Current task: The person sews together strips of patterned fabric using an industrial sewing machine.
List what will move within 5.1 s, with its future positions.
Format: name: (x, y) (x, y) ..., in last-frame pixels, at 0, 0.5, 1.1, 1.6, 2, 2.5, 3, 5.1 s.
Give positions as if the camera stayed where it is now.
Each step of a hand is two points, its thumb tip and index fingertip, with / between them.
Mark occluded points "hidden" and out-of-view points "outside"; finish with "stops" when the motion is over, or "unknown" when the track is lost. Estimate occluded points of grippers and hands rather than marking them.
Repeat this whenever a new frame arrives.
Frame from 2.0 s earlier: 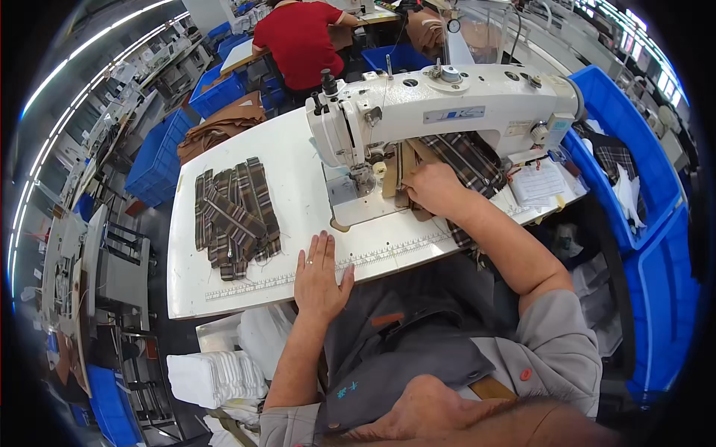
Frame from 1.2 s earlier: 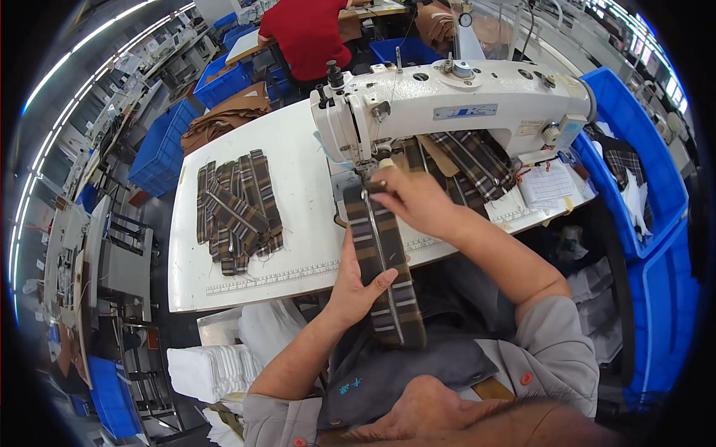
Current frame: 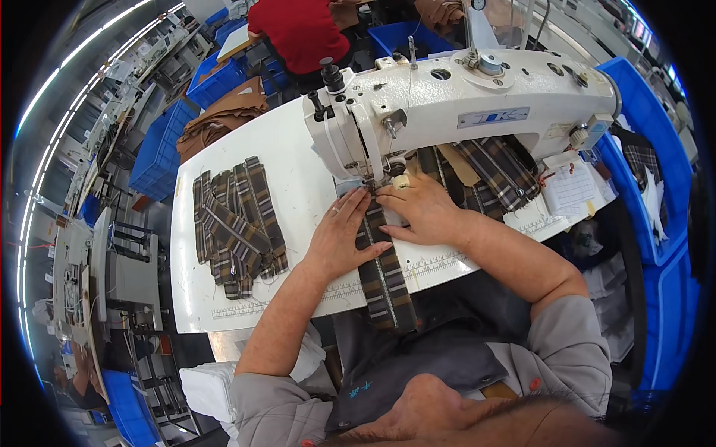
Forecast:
plaid fabric strip with zipper: (380, 264) (377, 241) (361, 205) (351, 183) (324, 147) (304, 225) (312, 239) (380, 265)
left hand: (384, 247)/(364, 195) (383, 244)/(368, 193) (381, 238)/(367, 198) (371, 213)/(370, 200) (360, 185)/(358, 180) (335, 246)/(330, 229) (350, 245)/(337, 217) (373, 226)/(360, 196)

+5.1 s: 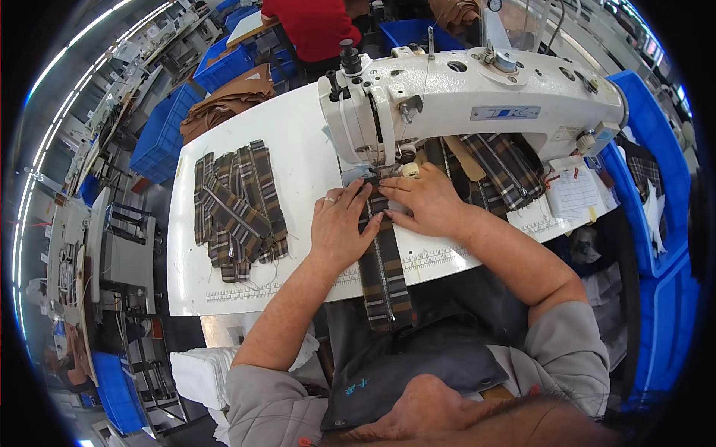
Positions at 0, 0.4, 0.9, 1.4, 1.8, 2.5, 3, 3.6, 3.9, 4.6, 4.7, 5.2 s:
plaid fabric strip with zipper: (380, 257) (381, 253) (373, 225) (366, 194) (358, 177) (342, 133) (326, 182) hidden hidden hidden hidden hidden
pile of plaid fabric strips: (238, 210) (238, 210) (238, 210) (238, 210) (238, 210) (238, 210) (238, 210) (249, 214) (261, 244) (240, 210) (244, 202) (245, 234)
left hand: (376, 217)/(365, 186) (374, 215)/(359, 179) (389, 273)/(377, 226) (381, 250)/(381, 223) (367, 216)/(369, 202) (365, 174)/(364, 167) (261, 185)/(236, 179) (259, 197)/(234, 193) (261, 223)/(264, 209) (264, 229)/(241, 194) (267, 224)/(251, 195) (262, 189)/(274, 174)
right hand: (391, 215)/(383, 191) (389, 218)/(383, 192) (389, 227)/(384, 190) (392, 222)/(384, 191) (390, 222)/(386, 192) (397, 215)/(391, 190) (368, 217)/(365, 180) (253, 203)/(267, 178) (259, 215)/(268, 210) (263, 237)/(257, 201) (264, 234)/(262, 199) (270, 236)/(283, 169)

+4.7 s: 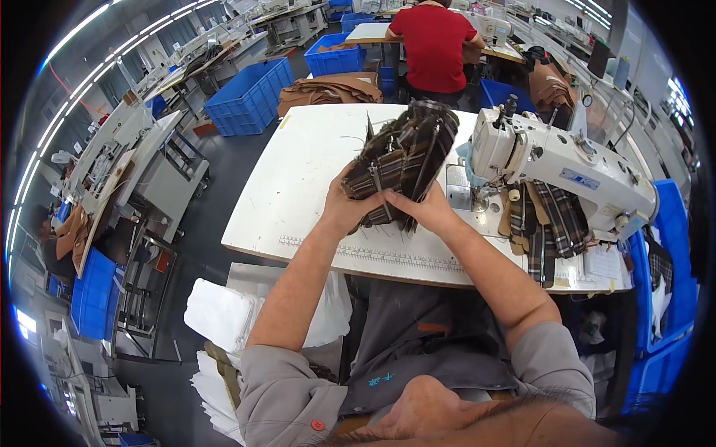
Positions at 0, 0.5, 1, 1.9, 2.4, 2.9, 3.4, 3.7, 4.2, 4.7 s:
pile of plaid fabric strips: (401, 163) (392, 186) (318, 199) (286, 162) (299, 153) stops
plaid fabric strip with zipper: hidden hidden hidden hidden (545, 261) (545, 261) (545, 261) (540, 246) (500, 267) (453, 267)
left hand: (388, 194)/(379, 167) (407, 162)/(407, 159) (331, 181)/(332, 170) (279, 145)/(256, 139) (390, 191)/(389, 167) (465, 274)/(467, 231) (530, 286)/(554, 233) (529, 269)/(532, 207) (447, 275)/(465, 263) (454, 267)/(457, 217)
right hand: (384, 200)/(387, 174) (381, 206)/(408, 160) (343, 225)/(348, 189) (331, 268)/(323, 240) (329, 269)/(324, 246) (533, 270)/(541, 246) (554, 248)/(560, 225) (569, 244)/(573, 224) (506, 315)/(506, 299) (461, 268)/(463, 249)

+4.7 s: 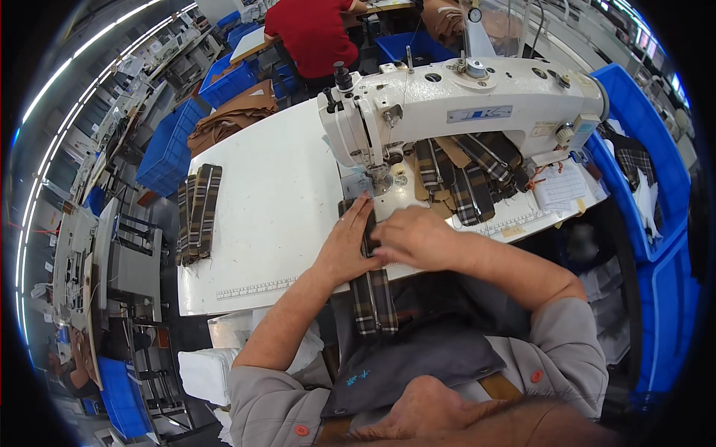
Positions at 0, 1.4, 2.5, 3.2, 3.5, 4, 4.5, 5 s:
plaid fabric strip with zipper: (368, 268) (384, 246) (357, 182) (335, 162) (301, 217) (364, 260) (380, 251) (376, 249)
left hand: (384, 256)/(367, 205) (392, 236)/(369, 190) (382, 222)/(373, 203) (351, 190)/(360, 179) (355, 197)/(358, 190) (368, 220)/(370, 204) (372, 215)/(367, 195) (372, 210)/(369, 189)
right hand: (381, 263)/(377, 241) (386, 222)/(382, 194) (389, 220)/(383, 194) (386, 216)/(383, 195) (388, 215)/(382, 196) (390, 212)/(386, 201) (387, 216)/(383, 203) (386, 214)/(383, 196)

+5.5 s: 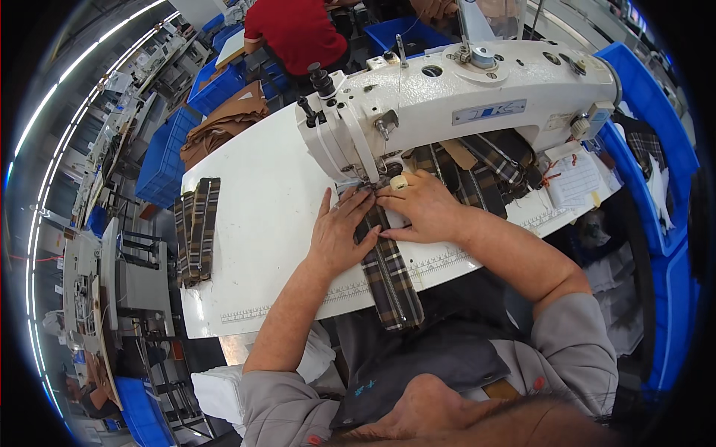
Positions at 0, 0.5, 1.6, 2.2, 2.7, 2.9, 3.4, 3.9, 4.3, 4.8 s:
plaid fabric strip with zipper: (386, 263) (377, 239) (350, 186) (301, 168) (231, 216) stops
plaid fabric strip with zipper: hidden hidden hidden (431, 174) (432, 171) (433, 170) (440, 222) (382, 279) (389, 274) (386, 268)
left hand: (375, 230)/(370, 198) (382, 242)/(375, 210) (368, 203)/(365, 191) (332, 206)/(332, 200) (270, 250)/(256, 236) (319, 250)/(309, 227) (403, 238)/(393, 203) (380, 263)/(368, 226) (385, 246)/(370, 206) (381, 240)/(368, 199)
right hand: (388, 234)/(385, 203) (388, 232)/(382, 200) (389, 226)/(384, 203) (435, 202)/(436, 175) (455, 194)/(448, 180) (455, 186)/(447, 177) (476, 272)/(462, 262) (398, 262)/(393, 239) (391, 233)/(384, 204) (391, 231)/(384, 201)

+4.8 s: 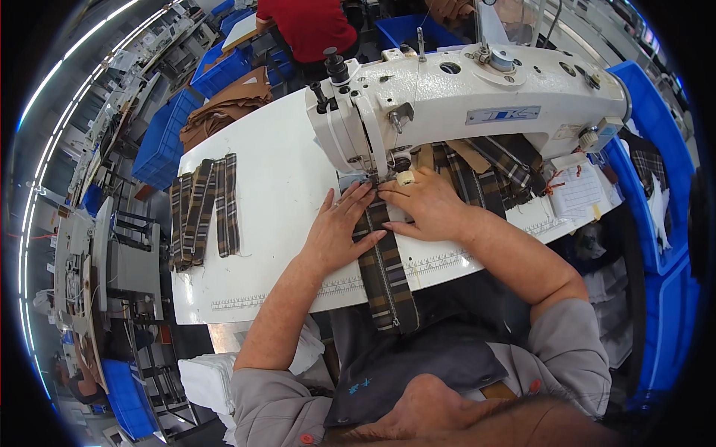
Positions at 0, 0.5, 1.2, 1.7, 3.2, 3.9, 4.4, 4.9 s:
plaid fabric strip with zipper: (383, 264) (375, 233) (358, 189) (334, 150) (397, 270) (380, 259) (376, 243) (367, 213)
left hand: (379, 235)/(369, 193) (382, 238)/(373, 196) (378, 224)/(373, 194) (365, 186)/(362, 180) (386, 249)/(383, 222) (377, 249)/(377, 213) (381, 252)/(380, 215) (385, 253)/(380, 217)

